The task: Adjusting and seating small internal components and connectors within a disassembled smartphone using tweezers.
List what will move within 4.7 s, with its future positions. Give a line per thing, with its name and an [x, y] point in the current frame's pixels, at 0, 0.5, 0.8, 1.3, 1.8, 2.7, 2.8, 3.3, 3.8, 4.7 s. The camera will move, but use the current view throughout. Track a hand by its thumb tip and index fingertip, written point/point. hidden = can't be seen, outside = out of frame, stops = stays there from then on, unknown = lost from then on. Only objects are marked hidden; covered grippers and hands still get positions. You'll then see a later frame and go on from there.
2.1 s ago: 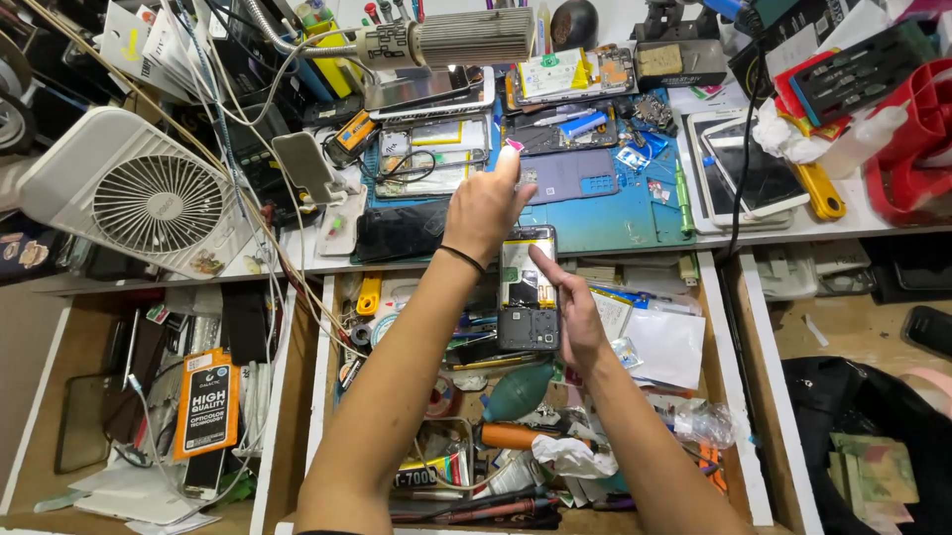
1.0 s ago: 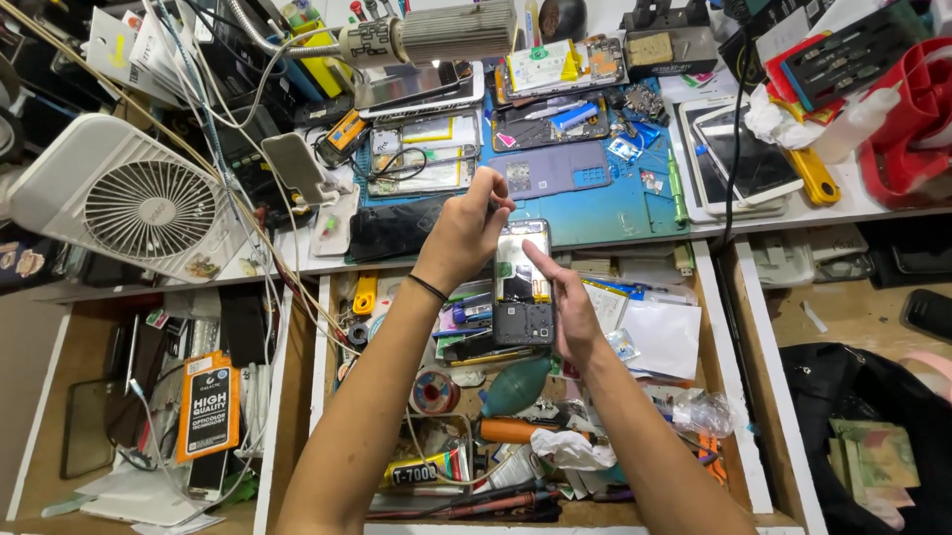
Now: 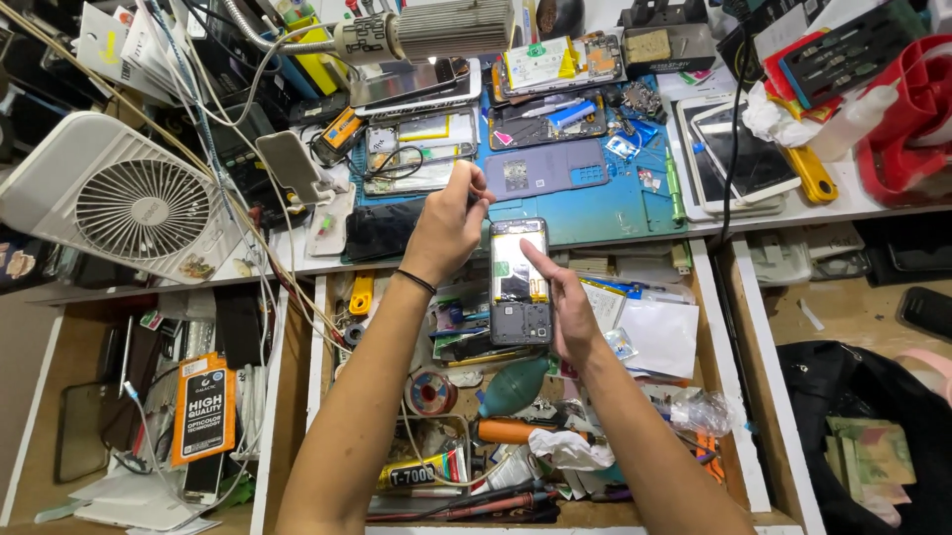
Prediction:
left hand: [484, 205]/[481, 193] [494, 211]/[501, 200] [489, 194]/[475, 183] [499, 184]/[474, 184] [490, 206]/[497, 183] [493, 202]/[486, 173] [489, 202]/[490, 183] [489, 203]/[485, 186] [499, 211]/[504, 194] [508, 202]/[514, 190]

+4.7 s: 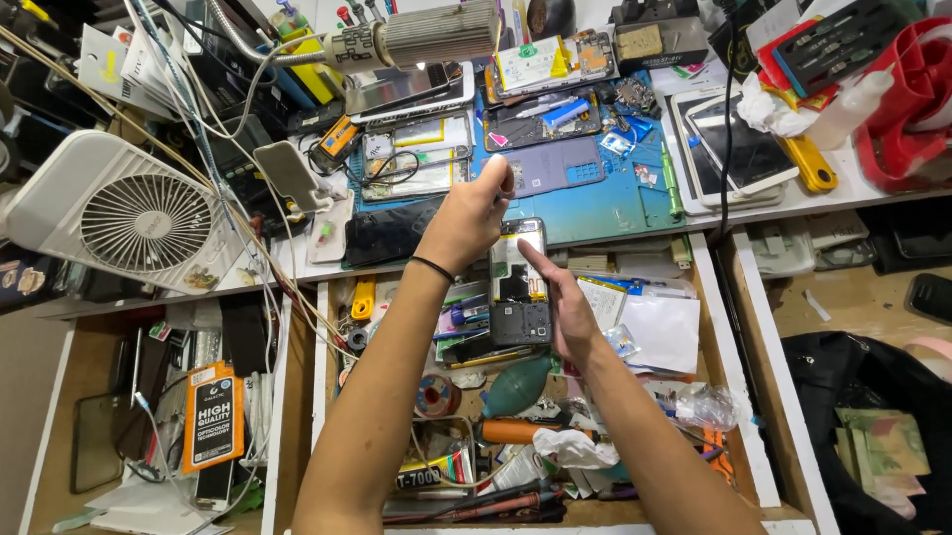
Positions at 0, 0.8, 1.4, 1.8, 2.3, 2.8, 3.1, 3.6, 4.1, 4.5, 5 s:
small dark precision screwdriver: hidden hidden [493, 201] [492, 199] [491, 202] [489, 201] [496, 200] [488, 194] [483, 216] [477, 213] [464, 216]
left hand: [502, 203]/[507, 191] [508, 190]/[488, 186] [496, 203]/[508, 185] [499, 206]/[504, 184] [507, 212]/[499, 184] [523, 204]/[496, 180] [523, 200]/[497, 179] [495, 202]/[504, 175] [502, 226]/[502, 199] [494, 215]/[492, 193] [474, 213]/[476, 198]
right hand: [547, 270]/[525, 237] [545, 267]/[523, 237] [543, 268]/[519, 236] [545, 271]/[522, 238] [546, 271]/[523, 237] [549, 269]/[526, 238] [548, 272]/[525, 238] [545, 269]/[518, 235] [546, 266]/[513, 262] [528, 265]/[525, 285] [522, 267]/[524, 282]

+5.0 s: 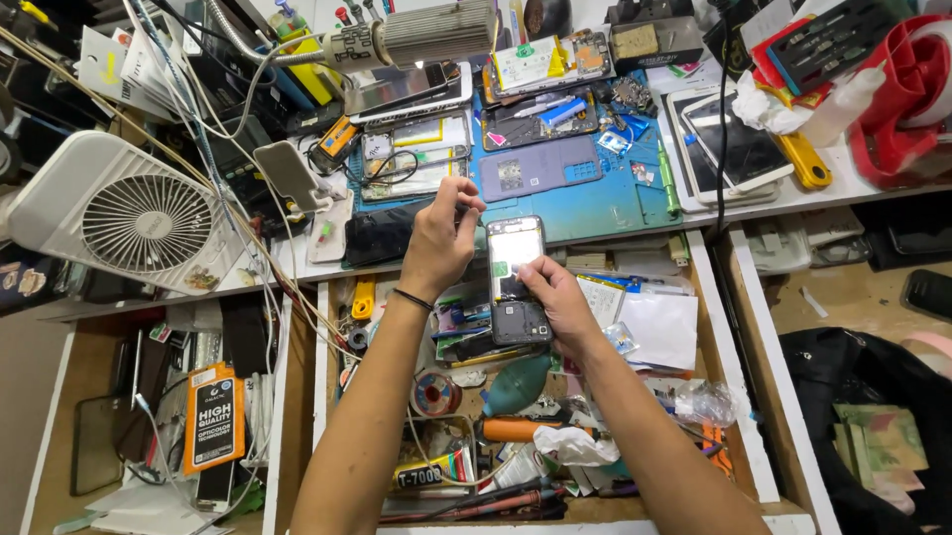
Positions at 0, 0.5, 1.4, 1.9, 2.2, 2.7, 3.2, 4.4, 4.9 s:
small dark precision screwdriver: [461, 214] [486, 212] [466, 204] [477, 207] [476, 205] [473, 203] [469, 207] [499, 230] [494, 202]
left hand: [471, 211]/[474, 195] [493, 215]/[496, 197] [484, 193]/[459, 195] [488, 216]/[487, 192] [490, 209]/[485, 188] [485, 205]/[472, 197] [481, 209]/[478, 196] [513, 234]/[506, 221] [511, 202]/[507, 193]

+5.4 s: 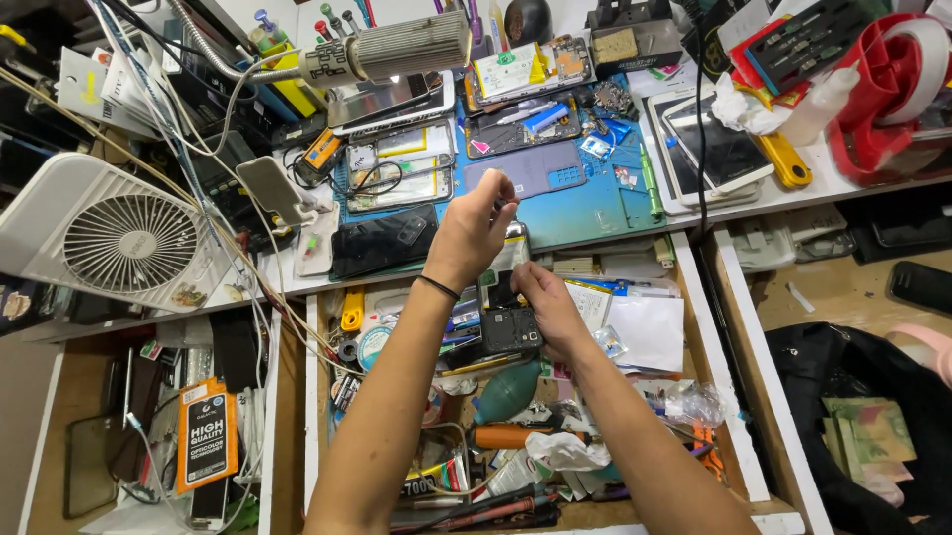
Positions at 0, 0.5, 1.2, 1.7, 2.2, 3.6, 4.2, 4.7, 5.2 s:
small dark precision screwdriver: [495, 211] hidden hidden [519, 205] [506, 193] [471, 204] [498, 203] stops
left hand: [511, 207]/[509, 200] [526, 206]/[537, 195] [527, 179]/[500, 180] [524, 210]/[537, 186] [523, 193]/[506, 187] [490, 206]/[485, 184] [511, 207]/[511, 189] stops

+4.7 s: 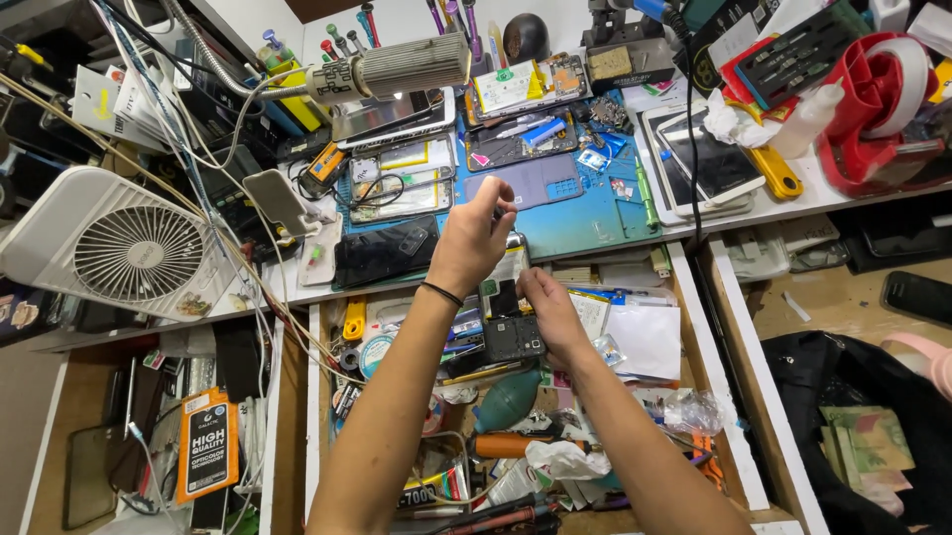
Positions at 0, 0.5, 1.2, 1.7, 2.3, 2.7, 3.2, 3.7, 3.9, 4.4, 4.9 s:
small dark precision screwdriver: [498, 213] [501, 212] [501, 212] [475, 216] [470, 254] [478, 252] [419, 246] [471, 306] [469, 308] stops
left hand: [509, 218]/[511, 200] [510, 217]/[512, 201] [513, 217]/[513, 201] [489, 215]/[478, 199] [487, 254]/[473, 233] [497, 255]/[486, 232] [441, 256]/[428, 226] [492, 302]/[496, 298] [493, 303]/[493, 300] stops
right hand: [522, 269]/[516, 293] [522, 271]/[517, 293] [524, 270]/[520, 293] [523, 272]/[520, 294] [522, 268]/[517, 299] [521, 268]/[516, 300] [518, 268]/[517, 302] [507, 274]/[513, 303] [500, 276]/[508, 306] [590, 246]/[581, 273] [500, 174]/[511, 188]

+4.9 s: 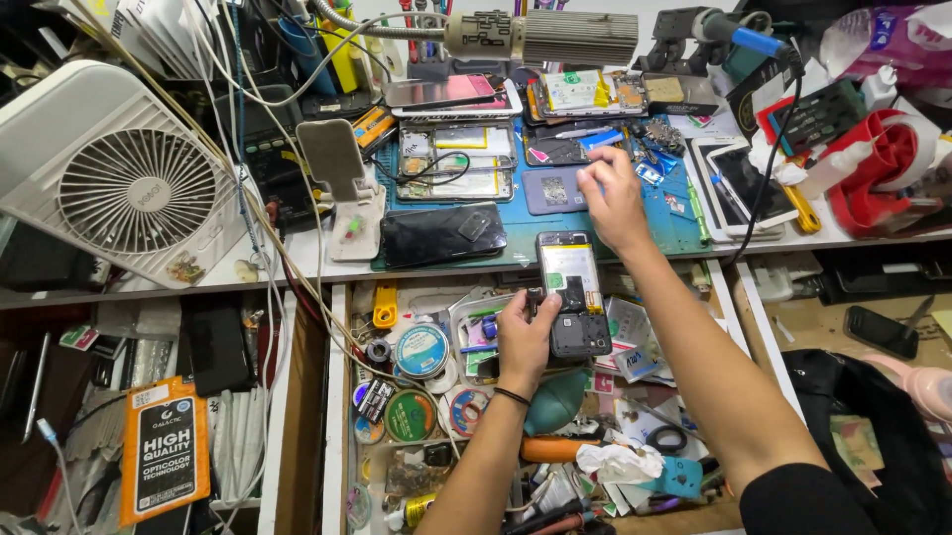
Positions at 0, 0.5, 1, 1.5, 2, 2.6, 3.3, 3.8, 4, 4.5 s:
opened smartphone with exposed battery: [571, 294] [570, 293] [569, 294] [569, 293] [572, 294] [571, 289] [595, 295] [591, 294] [593, 294] [580, 294]
small dark precision screwdriver: [533, 300] [531, 301] [530, 299] [530, 299] [533, 299] [529, 296] [527, 211] [530, 207] [529, 205] [536, 213]
left hand: [564, 297]/[560, 300] [561, 298]/[557, 302] [556, 299]/[555, 299] [555, 299]/[553, 297] [558, 298]/[556, 294] [563, 291]/[556, 286] [541, 207]/[527, 187] [541, 202]/[540, 195] stops
right hand: [581, 171]/[585, 187] [560, 174]/[566, 183] [565, 169]/[558, 174] [572, 160]/[557, 162] [646, 176]/[648, 141] [631, 273]/[574, 257] [666, 277]/[587, 260] [658, 275]/[586, 257] [660, 276]/[586, 257] [651, 278]/[583, 263]

